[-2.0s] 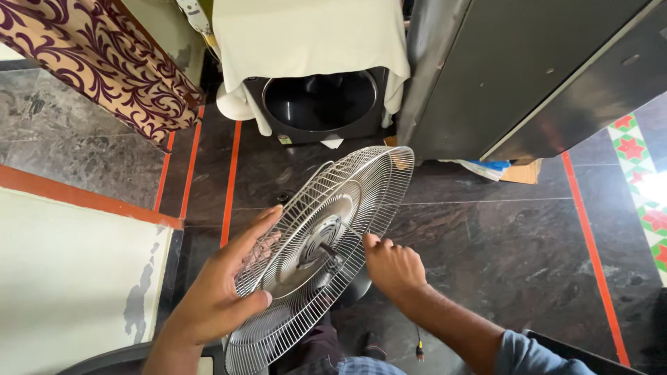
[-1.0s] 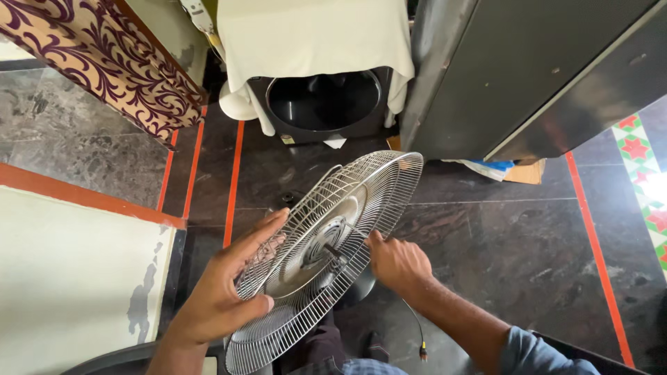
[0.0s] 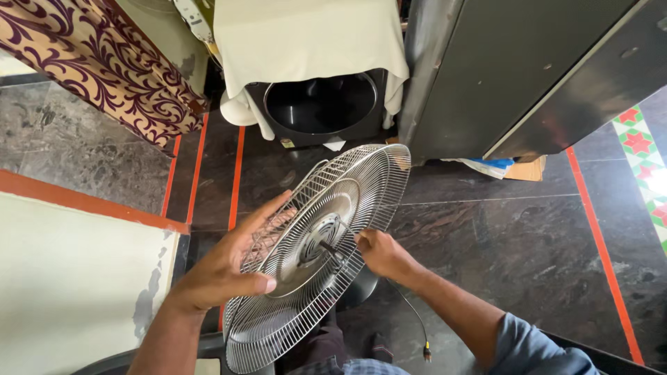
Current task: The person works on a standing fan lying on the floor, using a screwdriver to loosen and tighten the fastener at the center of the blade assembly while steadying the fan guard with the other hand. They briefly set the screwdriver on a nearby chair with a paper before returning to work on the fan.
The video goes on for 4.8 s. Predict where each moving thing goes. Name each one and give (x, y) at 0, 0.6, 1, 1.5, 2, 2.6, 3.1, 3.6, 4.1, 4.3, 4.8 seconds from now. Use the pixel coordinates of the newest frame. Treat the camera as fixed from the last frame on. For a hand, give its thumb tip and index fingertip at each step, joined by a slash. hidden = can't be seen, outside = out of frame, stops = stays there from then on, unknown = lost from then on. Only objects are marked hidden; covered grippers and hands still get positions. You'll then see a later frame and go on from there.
green and yellow screwdriver: (355, 236) (357, 232) (380, 254) (359, 237) (361, 232) (377, 251) (362, 242) (365, 233) (370, 231) (367, 228) (369, 240)
left hand: (272, 285)/(286, 199) (273, 281)/(285, 194) (269, 282)/(285, 198) (273, 290)/(286, 202) (274, 286)/(286, 200) (265, 293)/(287, 208) (266, 293)/(286, 204) (269, 283)/(284, 196) (279, 277)/(252, 201) (265, 288)/(243, 233) (226, 270)/(233, 216)
right hand: (352, 232)/(352, 234) (364, 243)/(367, 235) (368, 241)/(372, 257) (366, 239)/(363, 239) (372, 243)/(376, 237) (370, 245)/(370, 262) (365, 246)/(365, 244) (368, 240)/(378, 236) (375, 245)/(373, 229) (374, 241)/(372, 220) (368, 247)/(365, 231)

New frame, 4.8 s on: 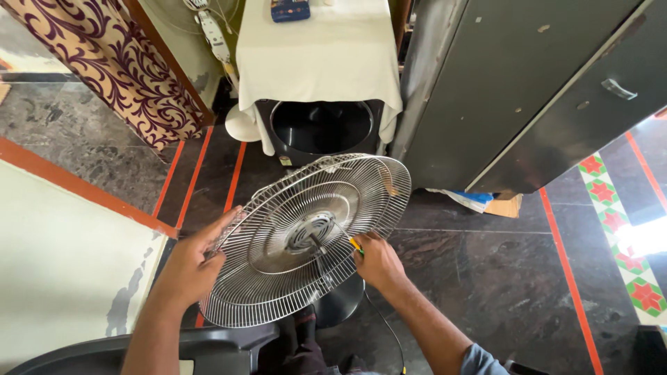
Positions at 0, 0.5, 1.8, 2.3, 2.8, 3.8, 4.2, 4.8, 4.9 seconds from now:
green and yellow screwdriver: (355, 246) (356, 248) (354, 259) (358, 254) (360, 267) (353, 270) stops
left hand: (225, 252)/(239, 203) (216, 240)/(238, 196) (223, 232)/(226, 197) (345, 266)/(352, 273) (357, 248)/(361, 257) (355, 248)/(358, 257) (345, 251)/(353, 253) (352, 250)/(355, 260) (353, 249)/(357, 259)
right hand: (354, 252)/(353, 238) (354, 255)/(355, 239) (350, 256)/(347, 253) (355, 254)/(360, 250) (362, 274)/(363, 271) (344, 290)/(356, 281) (352, 285)/(352, 284) (346, 279)/(350, 277) (345, 280)/(352, 277)

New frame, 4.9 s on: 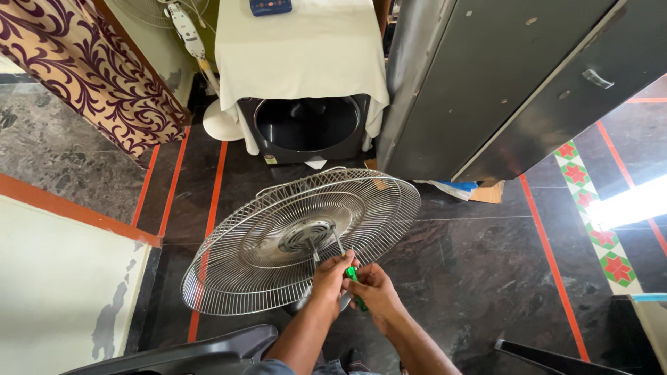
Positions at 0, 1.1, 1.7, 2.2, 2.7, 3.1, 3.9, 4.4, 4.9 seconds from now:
left hand: (352, 248)/(355, 257) (345, 246)/(349, 247) (341, 246)/(348, 247) (339, 243)/(348, 239) (338, 239)/(344, 239) (330, 228)/(335, 228) (336, 243)/(347, 243) (349, 254)/(353, 261) (349, 251)/(351, 260)
right hand: (346, 279)/(352, 275) (341, 280)/(346, 281) (350, 272)/(352, 278) (352, 269)/(343, 275) (351, 268)/(342, 274) (359, 271)/(350, 277) (359, 274)/(351, 277) (356, 272)/(349, 275) (348, 278)/(346, 276)

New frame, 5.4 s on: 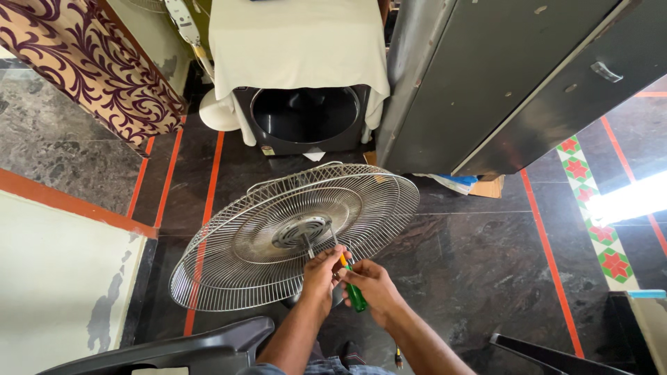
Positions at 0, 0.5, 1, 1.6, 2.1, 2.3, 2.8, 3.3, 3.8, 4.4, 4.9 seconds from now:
green and yellow screwdriver: (346, 267) (342, 270) (343, 268) (343, 267) (346, 264) (345, 258) (348, 262) (358, 287) (343, 286) (298, 308) (248, 365)
left hand: (339, 247)/(343, 249) (336, 246)/(342, 247) (340, 244)/(345, 253) (342, 241)/(345, 242) (331, 236)/(343, 238) (324, 225)/(338, 225) (326, 220)/(335, 221) (330, 240)/(336, 239) (308, 272)/(313, 274) (283, 319)/(284, 314) outside
right hand: (343, 270)/(344, 275) (348, 269)/(337, 278) (340, 271)/(342, 272) (338, 272)/(346, 266) (337, 272)/(349, 268) (346, 267)/(351, 265) (345, 272)/(349, 264) (361, 299)/(357, 287) (345, 295)/(341, 286) (293, 321)/(290, 316) outside

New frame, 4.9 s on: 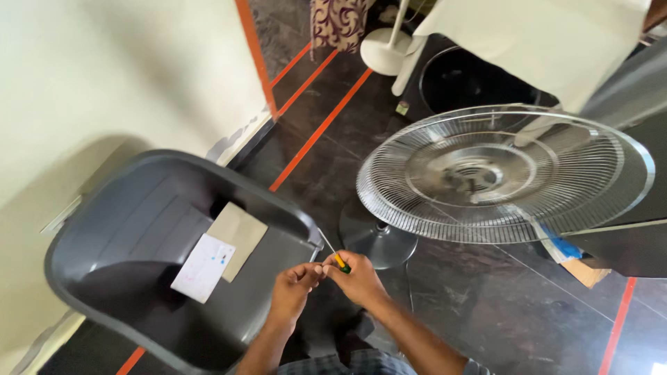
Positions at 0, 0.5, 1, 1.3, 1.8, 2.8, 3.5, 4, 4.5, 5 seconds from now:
green and yellow screwdriver: (340, 260) (273, 275) (260, 276) (261, 276) (265, 278) (291, 274) (372, 249) (416, 249) (451, 237) (452, 217)
left hand: (320, 268)/(327, 271) (254, 277)/(255, 273) (228, 258)/(227, 256) (225, 259)/(225, 255) (223, 263)/(221, 257) (255, 266)/(256, 254) (340, 236)/(343, 228) (400, 232)/(403, 223) (437, 219)/(437, 218) (451, 204)/(449, 204)
right hand: (325, 268)/(327, 269) (266, 282)/(269, 280) (250, 277)/(251, 275) (255, 280)/(257, 280) (261, 283)/(262, 283) (285, 286)/(287, 278) (373, 265)/(371, 246) (413, 266)/(417, 245) (450, 245)/(445, 233) (450, 224)/(446, 213)

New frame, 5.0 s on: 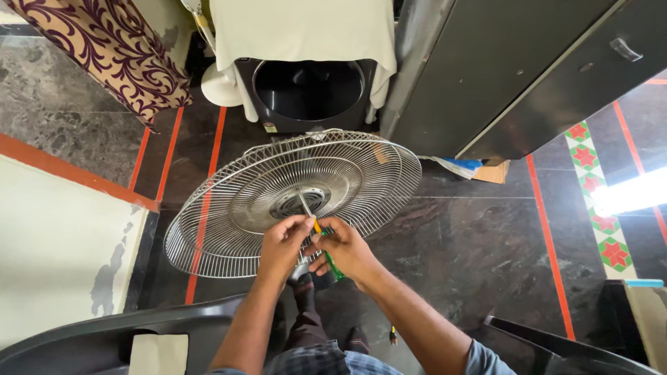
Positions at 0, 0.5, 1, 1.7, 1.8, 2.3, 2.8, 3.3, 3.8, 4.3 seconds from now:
right hand: (319, 240)/(314, 229) (319, 229)/(311, 227) (313, 234)/(313, 226) (313, 240)/(313, 245) (311, 244)/(314, 246) (318, 246)/(319, 252) (320, 245)/(306, 254) stops

